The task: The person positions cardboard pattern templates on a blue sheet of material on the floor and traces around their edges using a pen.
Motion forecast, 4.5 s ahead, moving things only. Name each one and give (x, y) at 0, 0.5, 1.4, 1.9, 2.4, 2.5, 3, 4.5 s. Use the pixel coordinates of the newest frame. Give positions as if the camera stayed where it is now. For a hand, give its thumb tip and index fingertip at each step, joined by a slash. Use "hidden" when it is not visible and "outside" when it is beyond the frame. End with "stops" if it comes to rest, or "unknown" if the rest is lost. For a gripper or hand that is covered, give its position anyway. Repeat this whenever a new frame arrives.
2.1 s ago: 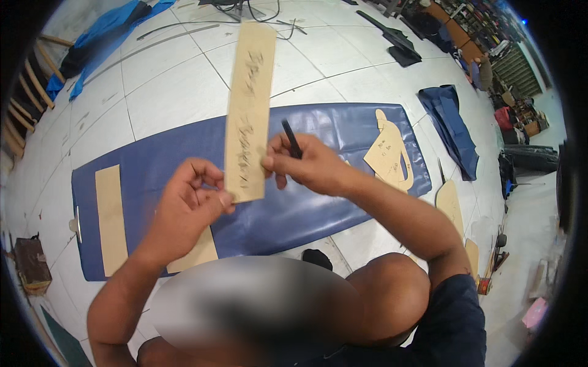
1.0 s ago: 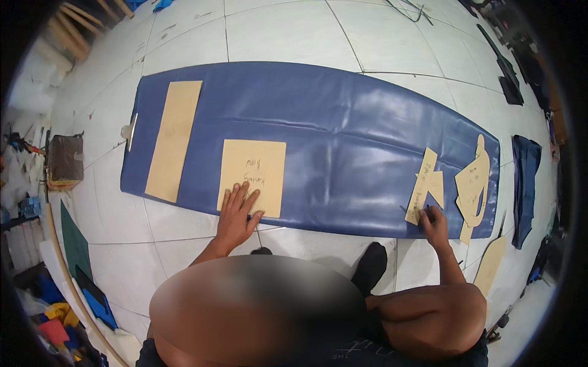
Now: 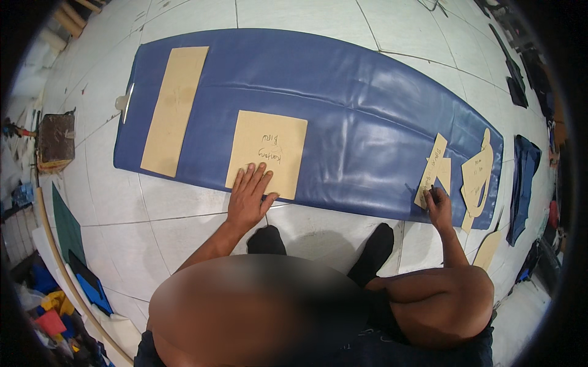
black pen: (434, 195) (435, 193) (434, 192) (451, 148) (374, 119) (384, 137) (361, 152) (253, 189)
left hand: (275, 195)/(269, 173) (276, 194)/(269, 172) (275, 193)/(268, 171) (276, 194)/(271, 172) (279, 194)/(272, 171) (281, 193)/(275, 170) (282, 193)/(276, 168) (247, 175)/(272, 171)
right hand: (425, 191)/(428, 197) (427, 191)/(429, 196) (425, 191)/(428, 196) (444, 150)/(444, 156) (346, 110)/(351, 113) (365, 120)/(368, 126) (341, 143)/(341, 136) (242, 195)/(240, 187)

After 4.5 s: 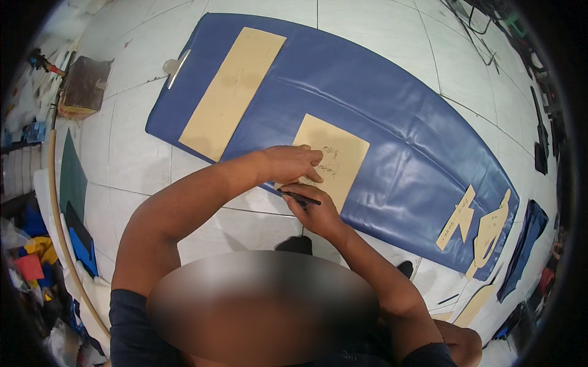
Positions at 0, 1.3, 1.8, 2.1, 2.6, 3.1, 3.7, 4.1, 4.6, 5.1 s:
black pen: (300, 196) (341, 210) (352, 217) (361, 217) (361, 216) (335, 202) (295, 197) (337, 211) (354, 165) (293, 170)
left hand: (294, 180)/(320, 182) (295, 184)/(320, 183) (315, 198)/(324, 181) (314, 197)/(325, 179) (313, 196)/(328, 176) (305, 186)/(323, 177) (299, 182)/(320, 178) (301, 184)/(322, 179) (310, 195)/(317, 181) (309, 202)/(312, 191)
right hand: (287, 199)/(286, 191) (326, 214)/(326, 207) (341, 220)/(341, 213) (347, 222)/(347, 215) (347, 221)/(346, 214) (320, 207)/(318, 198) (285, 199)/(285, 189) (324, 215)/(324, 205) (340, 167)/(340, 158) (285, 178)/(290, 179)

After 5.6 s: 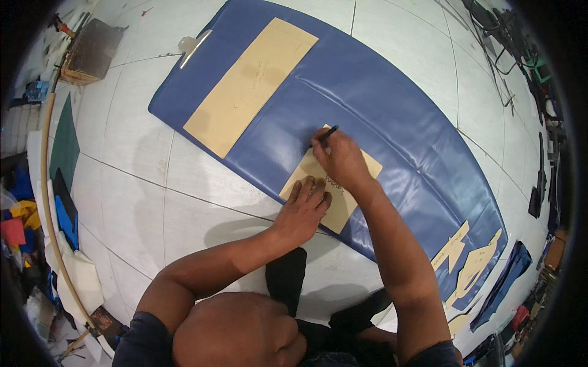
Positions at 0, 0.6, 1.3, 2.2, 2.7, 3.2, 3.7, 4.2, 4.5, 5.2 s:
narrow cardboard strip template with writing: (449, 248) (449, 248) (449, 248) (449, 248) (449, 248) (449, 248) (449, 248) (448, 240) (446, 222) (394, 158)
square cardboard template with writing: (332, 179) (332, 179) (332, 179) (332, 179) (332, 179) (332, 179) (332, 179) (284, 146) (271, 120) (264, 116)
black pen: (324, 137) (342, 119) (344, 127) (394, 178) (397, 178) (369, 162) (409, 180) (441, 250) (432, 236) (388, 175)
left hand: (318, 213)/(326, 196) (324, 209)/(330, 183) (321, 205)/(332, 182) (317, 211)/(342, 183) (318, 211)/(343, 182) (317, 208)/(341, 183) (317, 210)/(340, 181) (273, 176)/(268, 147) (254, 144)/(245, 124) (243, 134)/(236, 116)
right hand: (316, 146)/(319, 146) (330, 125)/(334, 122) (335, 130)/(337, 126) (384, 174)/(385, 170) (387, 174)/(386, 172) (364, 160)/(366, 155) (397, 177)/(400, 172) (433, 246)/(437, 253) (427, 236)/(433, 236) (398, 184)/(399, 168)

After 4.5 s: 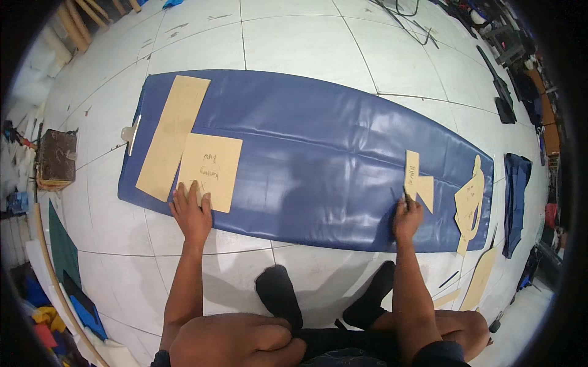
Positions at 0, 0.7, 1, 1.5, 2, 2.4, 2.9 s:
narrow cardboard strip template with writing: (412, 180) (322, 152) (311, 152) (311, 153) (310, 153) (311, 154) (316, 157)
square cardboard template with writing: (209, 172) (203, 171) (204, 170) (202, 171) (200, 173) (202, 173) (188, 176)
black pen: (406, 199) (329, 169) (315, 172) (311, 189) (312, 187) (317, 190) (316, 198)
left hand: (205, 196)/(192, 183) (195, 192)/(184, 179) (196, 192)/(186, 179) (195, 193)/(184, 180) (193, 195)/(183, 182) (196, 195)/(184, 182) (187, 198)/(176, 187)
right hand: (401, 202)/(408, 199) (342, 172)/(334, 158) (331, 172)/(321, 157) (323, 189)/(321, 168) (326, 188)/(323, 168) (329, 187)/(327, 169) (330, 201)/(329, 175)

